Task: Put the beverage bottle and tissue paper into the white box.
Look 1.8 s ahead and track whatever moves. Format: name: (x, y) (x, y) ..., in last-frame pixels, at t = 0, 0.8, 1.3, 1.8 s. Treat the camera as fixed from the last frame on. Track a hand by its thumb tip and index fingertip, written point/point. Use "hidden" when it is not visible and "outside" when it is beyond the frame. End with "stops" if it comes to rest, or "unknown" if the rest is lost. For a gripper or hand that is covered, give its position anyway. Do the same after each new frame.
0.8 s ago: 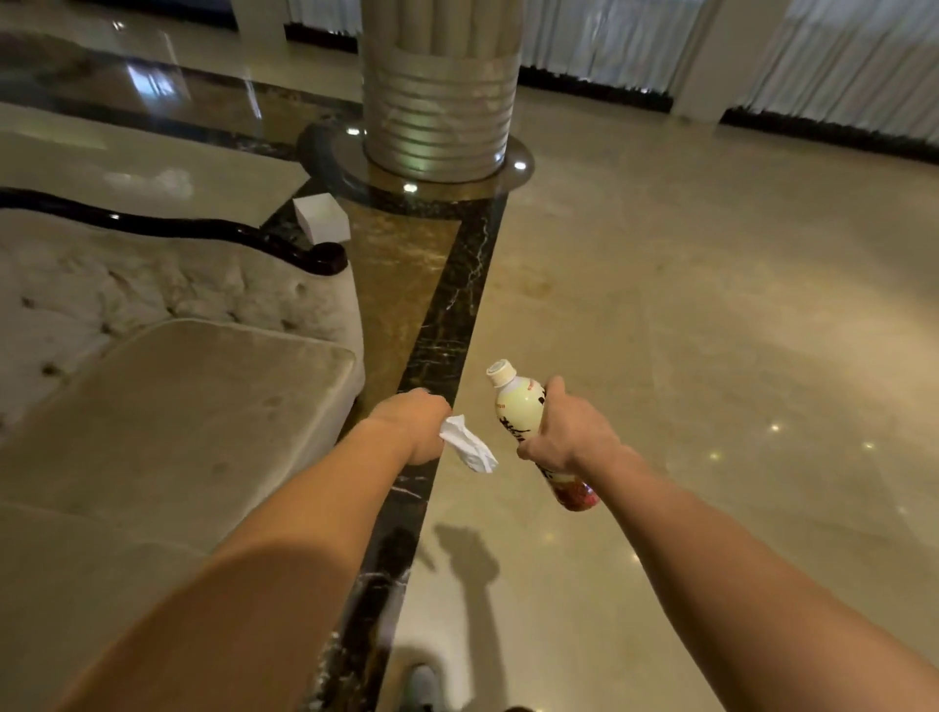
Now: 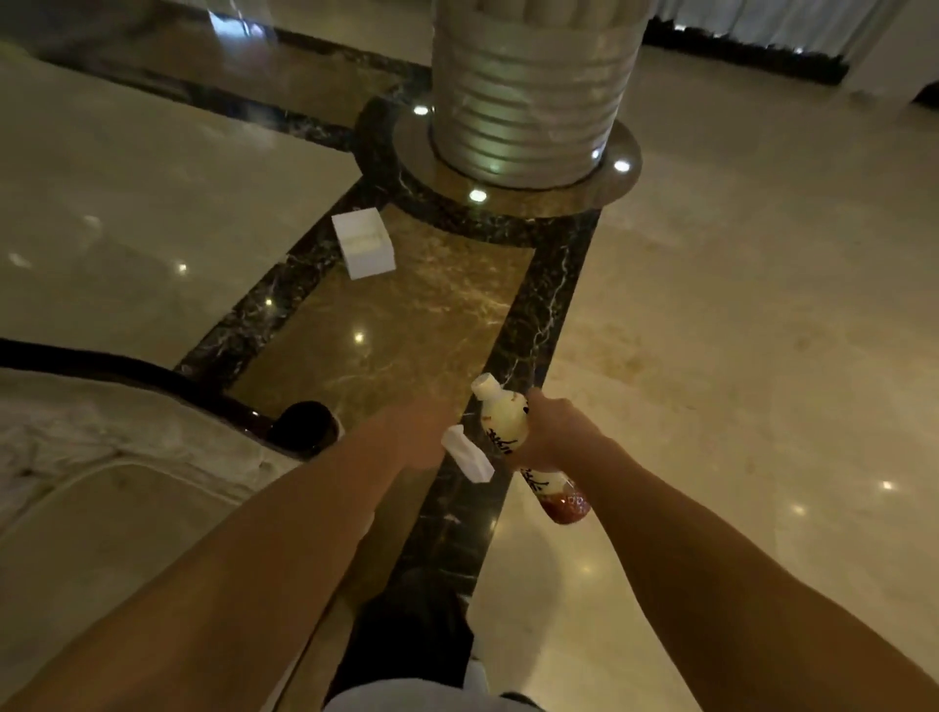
beverage bottle with cream label: (530, 448) (473, 144) (407, 108) (377, 181)
crumpled white tissue paper: (467, 454) (448, 156) (393, 190) (361, 209)
left hand: (440, 436)/(441, 419) (435, 153)/(436, 154) unknown
right hand: (497, 464)/(518, 406) (463, 148)/(470, 135) (400, 106)/(401, 107) (364, 177)/(381, 187)

